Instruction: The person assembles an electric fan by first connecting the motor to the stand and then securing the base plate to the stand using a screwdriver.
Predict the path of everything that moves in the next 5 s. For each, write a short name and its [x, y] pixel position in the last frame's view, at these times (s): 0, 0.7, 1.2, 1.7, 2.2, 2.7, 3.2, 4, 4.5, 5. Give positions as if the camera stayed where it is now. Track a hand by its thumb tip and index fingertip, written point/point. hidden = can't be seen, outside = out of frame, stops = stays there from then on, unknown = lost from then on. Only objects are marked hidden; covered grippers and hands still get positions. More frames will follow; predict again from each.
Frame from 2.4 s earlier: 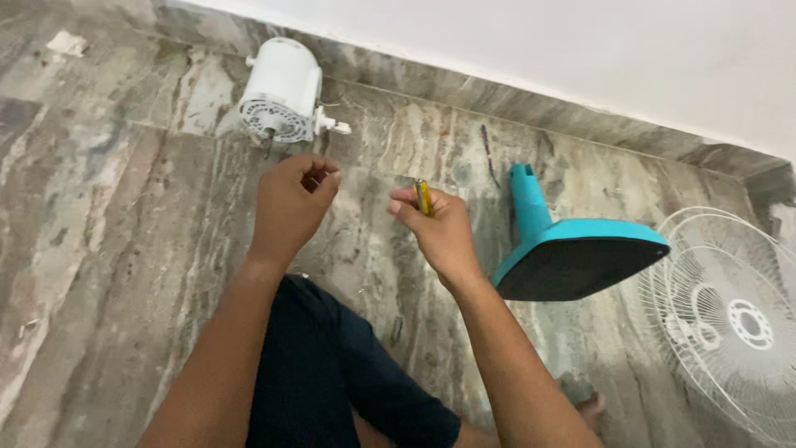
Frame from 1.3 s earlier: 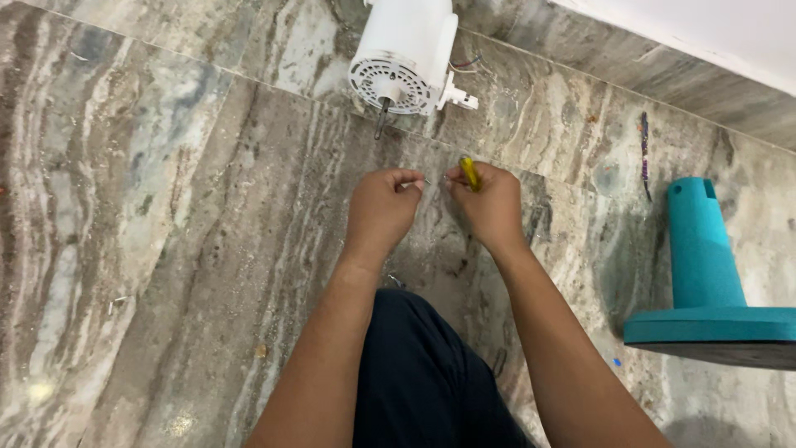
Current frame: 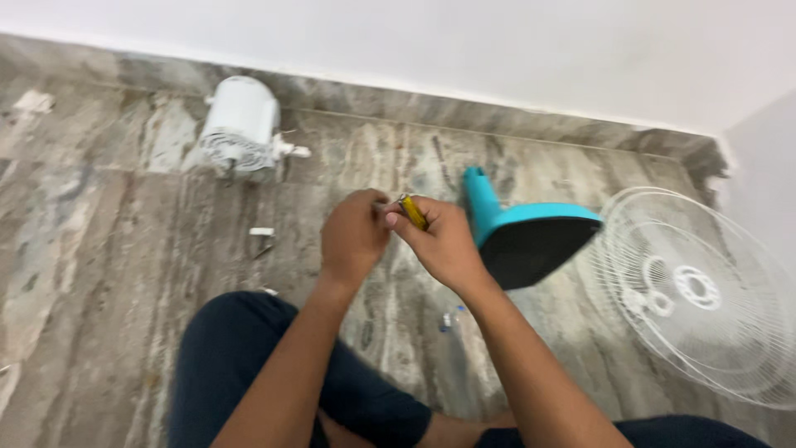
yellow-handled screwdriver: [414, 214] [627, 240] [667, 196] [616, 175] [560, 165] [593, 167] [597, 170] [604, 164] [598, 161] [594, 165]
teal fan stand with black base plate: [529, 236] [492, 246] [520, 260] [543, 267] [536, 274] [553, 275] [555, 274] [556, 273] [551, 269] [549, 272]
left hand: [391, 207]/[385, 197] [536, 244]/[557, 208] [555, 231]/[565, 179] [535, 216]/[534, 172] [517, 201]/[511, 179] [544, 195]/[538, 175] [544, 201]/[538, 180] [548, 205]/[546, 176] [543, 206]/[540, 175] [542, 206]/[539, 175]
right hand: [392, 218]/[391, 217] [647, 216]/[610, 235] [652, 191]/[669, 189] [602, 177]/[691, 148] [543, 174]/[613, 135] [575, 176]/[654, 137] [577, 176]/[660, 140] [583, 171]/[661, 139] [583, 170]/[656, 135] [574, 171]/[652, 137]

